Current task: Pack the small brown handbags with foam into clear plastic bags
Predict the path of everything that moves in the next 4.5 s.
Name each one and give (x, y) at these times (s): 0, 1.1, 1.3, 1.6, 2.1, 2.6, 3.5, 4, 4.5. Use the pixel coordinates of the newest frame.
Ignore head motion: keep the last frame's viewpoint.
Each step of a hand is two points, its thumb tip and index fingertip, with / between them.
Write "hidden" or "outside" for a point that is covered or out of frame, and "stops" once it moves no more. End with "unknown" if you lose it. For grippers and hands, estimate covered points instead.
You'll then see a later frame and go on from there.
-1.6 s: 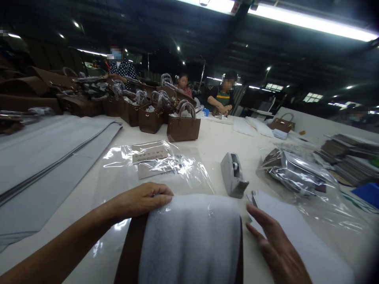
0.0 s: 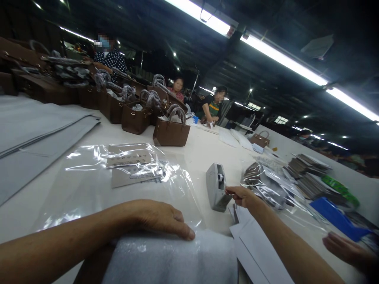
small brown handbag wrapped in white foam: (166, 260) outside outside outside outside (164, 283) outside outside outside
piece of clear tape: (226, 190) (207, 237) (207, 238) (200, 241) (199, 236) (197, 231) (188, 230) hidden hidden
left hand: (196, 239)/(188, 229) (197, 237)/(183, 231) (199, 237)/(182, 232) (200, 238)/(183, 232) (201, 238)/(184, 235) (198, 234)/(185, 234) (188, 222)/(182, 225) (96, 223)/(114, 213) outside/(102, 247)
right hand: (227, 186)/(226, 190) (217, 237)/(223, 256) (217, 239)/(220, 253) (205, 238)/(212, 245) (199, 233)/(200, 242) (200, 232)/(200, 237) (191, 235)/(187, 233) (226, 252)/(211, 241) outside/(198, 275)

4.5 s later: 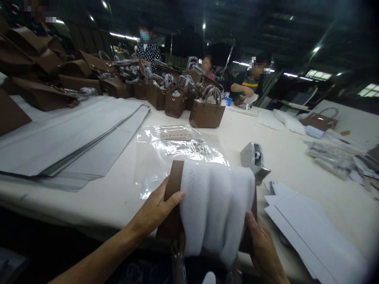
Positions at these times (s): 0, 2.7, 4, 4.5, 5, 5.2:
small brown handbag wrapped in white foam: (212, 209) (199, 194) (199, 201) (204, 218) (198, 217) (201, 214)
white paper sheet: (317, 235) hidden (211, 179) (214, 190) (203, 181) (206, 176)
left hand: (182, 190)/(179, 171) (173, 160)/(178, 153) (229, 208)/(227, 167) (241, 234)/(235, 179) (224, 227)/(237, 200) (220, 223)/(252, 207)

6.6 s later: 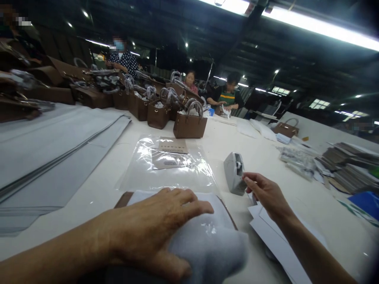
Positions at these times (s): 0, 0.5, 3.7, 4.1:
small brown handbag wrapped in white foam: (181, 245) (175, 252) (170, 271) (172, 232)
white paper sheet: (192, 209) (184, 208) hidden hidden
white paper sheet: (290, 241) (290, 241) (180, 253) (180, 227)
left hand: (181, 274)/(213, 215) (190, 271)/(209, 205) (162, 202)/(171, 190) (182, 208)/(187, 194)
right hand: (245, 179)/(243, 177) (221, 235)/(214, 208) outside/(133, 262) unknown

